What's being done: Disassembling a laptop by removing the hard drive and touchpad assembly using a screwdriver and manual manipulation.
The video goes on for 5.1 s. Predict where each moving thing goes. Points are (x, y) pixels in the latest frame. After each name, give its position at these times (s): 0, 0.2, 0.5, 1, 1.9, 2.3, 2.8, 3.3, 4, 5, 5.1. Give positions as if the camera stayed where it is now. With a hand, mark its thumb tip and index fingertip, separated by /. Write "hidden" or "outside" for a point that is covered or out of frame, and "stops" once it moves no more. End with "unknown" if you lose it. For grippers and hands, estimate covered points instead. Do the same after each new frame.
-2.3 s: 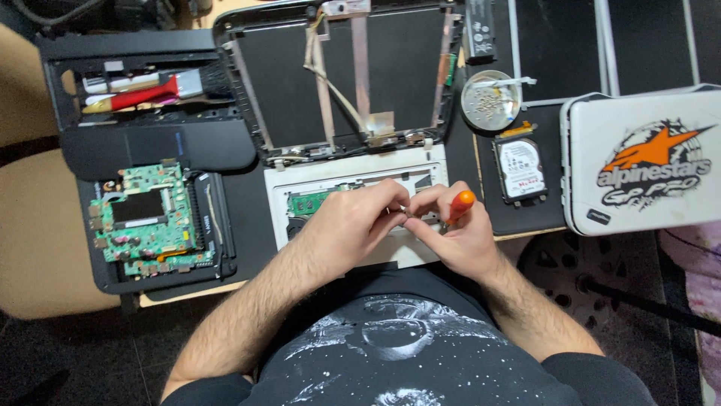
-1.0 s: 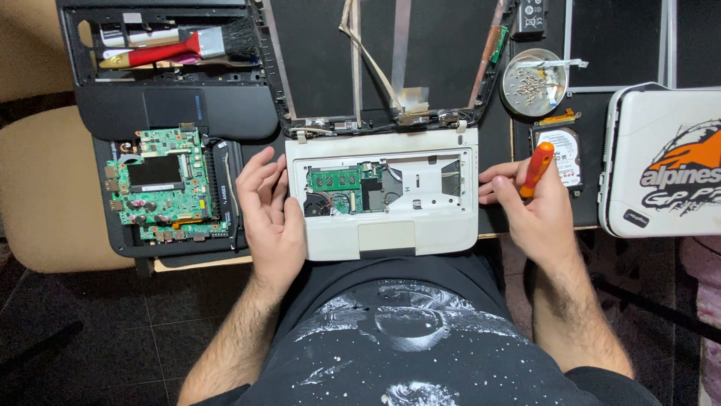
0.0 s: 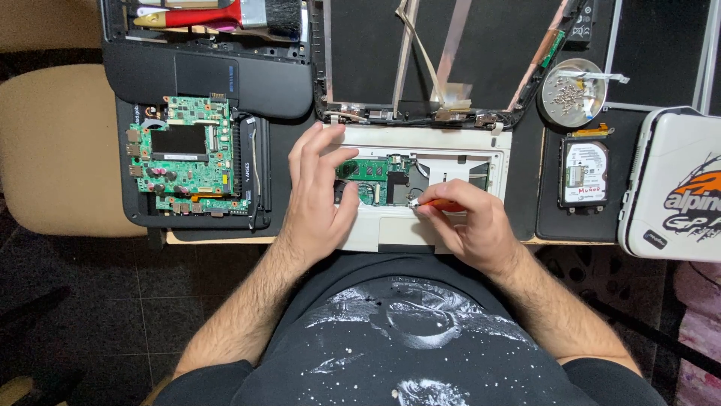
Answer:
orange-handled screwdriver: (440, 204) (426, 207) (428, 214) (433, 227) (431, 216) (436, 214) (434, 210) (439, 196) (482, 180) (557, 161) (529, 163)
left hand: (349, 183)/(357, 153) (349, 183)/(357, 153) (350, 182)/(356, 154) (350, 182)/(357, 155) (354, 182)/(358, 155) (354, 182)/(358, 157) (355, 183)/(359, 158) (355, 183)/(358, 160) (356, 183)/(360, 161) (315, 170)/(321, 148) (307, 175)/(315, 147)
right hand: (420, 205)/(436, 187) (419, 214)/(428, 197) (434, 222)/(417, 213) (437, 228)/(415, 235) (445, 214)/(417, 201) (434, 231)/(429, 199) (441, 208)/(419, 212) (440, 213)/(434, 173) (527, 186)/(504, 154) (529, 156)/(535, 150) (507, 159)/(503, 156)

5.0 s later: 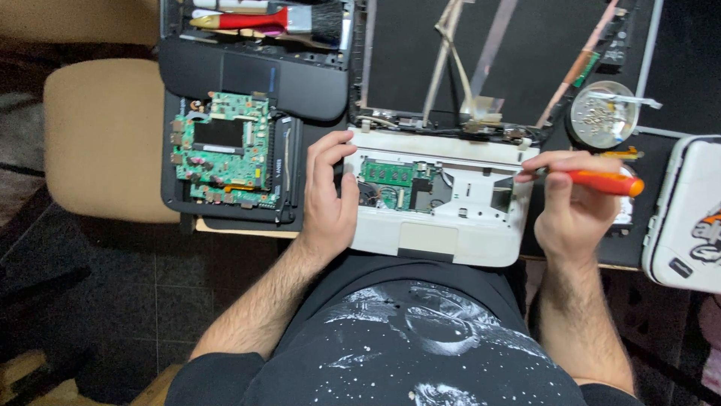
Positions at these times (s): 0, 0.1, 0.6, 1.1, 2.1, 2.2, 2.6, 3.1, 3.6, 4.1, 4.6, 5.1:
orange-handled screwdriver: (586, 178) (558, 179) (416, 149) (372, 144) (372, 136) (372, 132) (370, 130) (362, 132) (364, 132) (359, 132) (364, 128) (371, 123)
right hand: (557, 172)/(563, 166) (536, 173)/(531, 170) (410, 154)/(414, 128) (368, 151)/(362, 130) (352, 168)/(350, 134) (350, 154)/(349, 144) (352, 149)/(348, 137) (361, 124)/(343, 138) (351, 146)/(345, 128) (361, 118)/(332, 126) (350, 145)/(345, 117) (383, 108)/(351, 105)

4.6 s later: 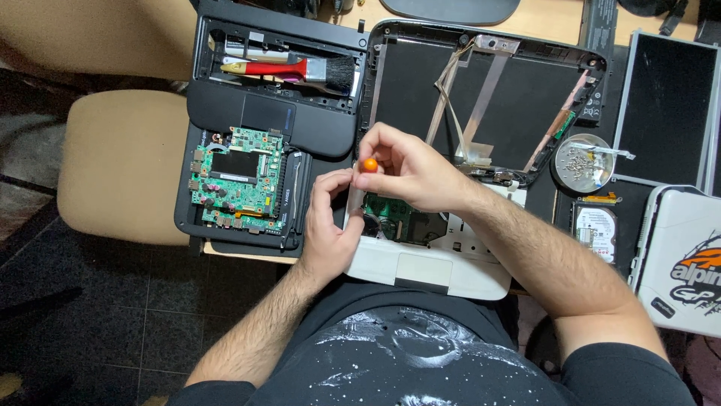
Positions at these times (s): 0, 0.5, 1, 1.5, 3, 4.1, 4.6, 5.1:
orange-handled screwdriver: (368, 167) (375, 163) (576, 192) (669, 172) (582, 208) (584, 201) (561, 196) (564, 192)
left hand: (357, 207)/(351, 179) (356, 209)/(348, 179) (357, 211)/(353, 179) (352, 206)/(353, 179) (347, 209)/(365, 185) (348, 208)/(366, 187) stops
right hand: (356, 181)/(352, 156) (387, 151)/(358, 146) (553, 195)/(570, 178) (649, 165)/(656, 163) (564, 198)/(605, 204) (555, 184)/(607, 187) (535, 192)/(575, 184) (541, 189)/(581, 181)

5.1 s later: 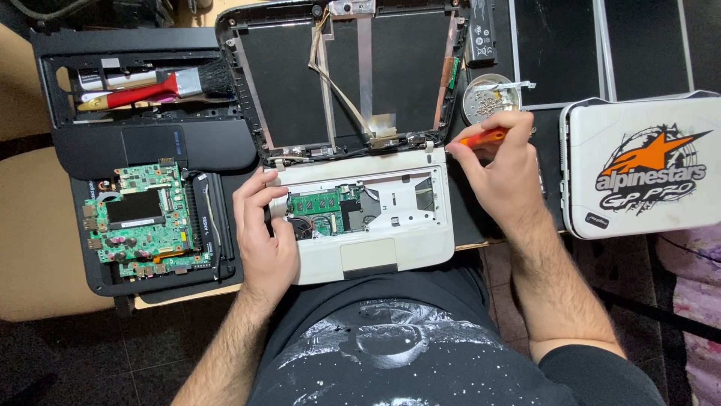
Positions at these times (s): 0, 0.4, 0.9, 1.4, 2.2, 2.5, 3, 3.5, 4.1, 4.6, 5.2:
orange-handled screwdriver: (477, 140) (479, 139) (487, 133) (481, 140) (486, 139) (484, 138) (482, 146) (485, 155) (460, 159) hidden hidden
right hand: (456, 142)/(487, 124) (460, 140)/(493, 123) (461, 136)/(498, 115) (461, 142)/(496, 124) (467, 141)/(501, 120) (462, 142)/(497, 121) (458, 148)/(495, 131) (470, 153)/(479, 145) (465, 156)/(465, 153) (464, 161)/(454, 154) (457, 163)/(452, 156)

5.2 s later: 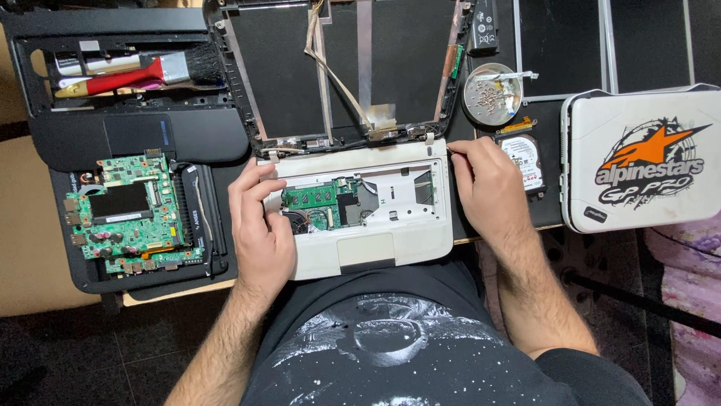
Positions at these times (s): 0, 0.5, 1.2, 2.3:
left hand: (267, 213)/(285, 185) (267, 212)/(283, 185) (266, 211)/(282, 187) (326, 228)/(308, 190)
right hand: (456, 155)/(450, 148) (420, 192)/(409, 184) (396, 200)/(387, 194) (482, 183)/(473, 168)

